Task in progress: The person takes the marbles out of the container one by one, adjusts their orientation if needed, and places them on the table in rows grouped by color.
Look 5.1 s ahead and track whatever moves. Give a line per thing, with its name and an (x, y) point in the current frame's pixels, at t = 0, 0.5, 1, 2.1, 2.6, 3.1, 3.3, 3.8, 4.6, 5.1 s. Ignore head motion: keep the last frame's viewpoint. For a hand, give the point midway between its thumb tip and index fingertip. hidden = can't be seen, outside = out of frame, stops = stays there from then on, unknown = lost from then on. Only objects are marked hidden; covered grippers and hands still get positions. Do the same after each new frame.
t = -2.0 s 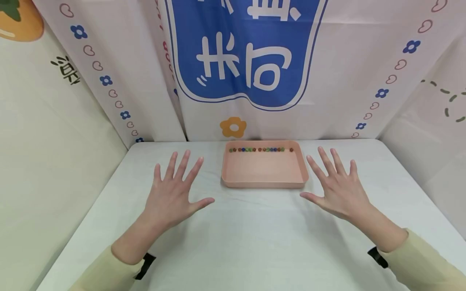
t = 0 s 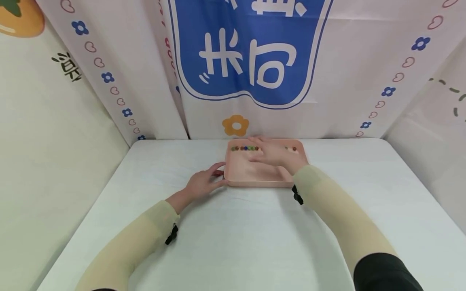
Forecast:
red-brown marble: (237, 149) (237, 149) (237, 149) (240, 153) (242, 149) (253, 151) (253, 156) (249, 175) (241, 195) (238, 199)
right hand: (240, 148) (225, 151) (225, 151) (237, 154) (240, 151) (248, 154) (247, 158) (243, 176) (235, 196) (232, 199)

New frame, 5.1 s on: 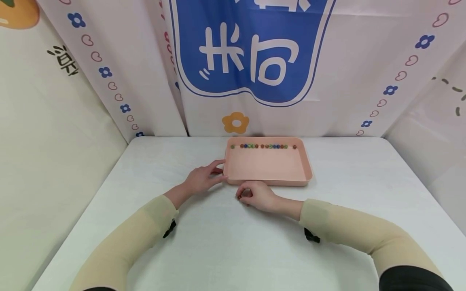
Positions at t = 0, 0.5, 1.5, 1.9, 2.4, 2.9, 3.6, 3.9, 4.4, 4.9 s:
right hand: (231, 198) (234, 197) (248, 163) (251, 143) (246, 140) (236, 142) (235, 149) (234, 149) (239, 151) (241, 154)

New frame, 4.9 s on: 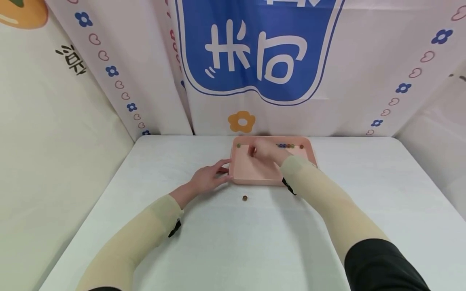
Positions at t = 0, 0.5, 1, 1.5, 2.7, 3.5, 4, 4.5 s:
red-brown marble: (249, 153) (254, 151) (256, 151) (256, 163) (252, 198) stops
right hand: (247, 154) (250, 153) (249, 153) (251, 165) (247, 198) (245, 199) (247, 194) (252, 182)

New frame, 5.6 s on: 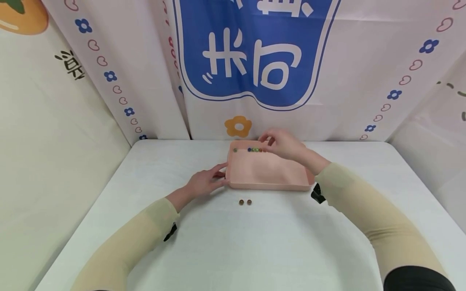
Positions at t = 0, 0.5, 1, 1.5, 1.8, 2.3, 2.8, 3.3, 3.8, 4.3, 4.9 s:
red-brown marble: (261, 150) (261, 150) (261, 150) (261, 150) (260, 152) (260, 155) (259, 156) (259, 163) (261, 174) (258, 194) (257, 201)
right hand: (253, 146) (252, 154) (253, 157) (252, 154) (254, 155) (257, 157) (252, 157) (252, 165) (254, 176) (251, 194) (250, 203)

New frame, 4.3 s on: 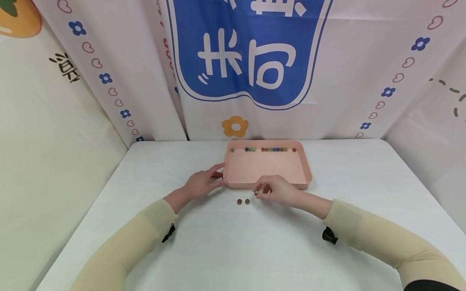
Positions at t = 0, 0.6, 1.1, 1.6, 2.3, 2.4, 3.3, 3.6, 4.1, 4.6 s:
right hand: (249, 193) (247, 202) (247, 203) (253, 181) (260, 142) (259, 141) (256, 151) (259, 155) (262, 157) (262, 153)

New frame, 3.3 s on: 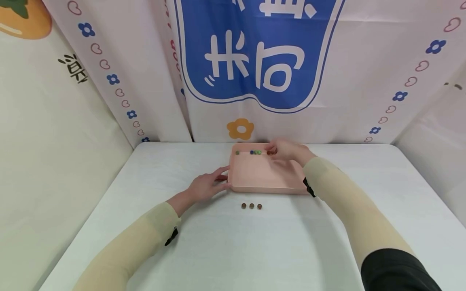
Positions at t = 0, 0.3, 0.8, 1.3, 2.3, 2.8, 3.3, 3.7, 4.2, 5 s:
red-brown marble: (268, 152) (268, 154) (271, 157) (274, 155) (273, 171) (272, 186) (268, 204) stops
right hand: (261, 154) (264, 158) (268, 160) (268, 157) (266, 172) (266, 187) (262, 204) (261, 207) (259, 207) (270, 188)

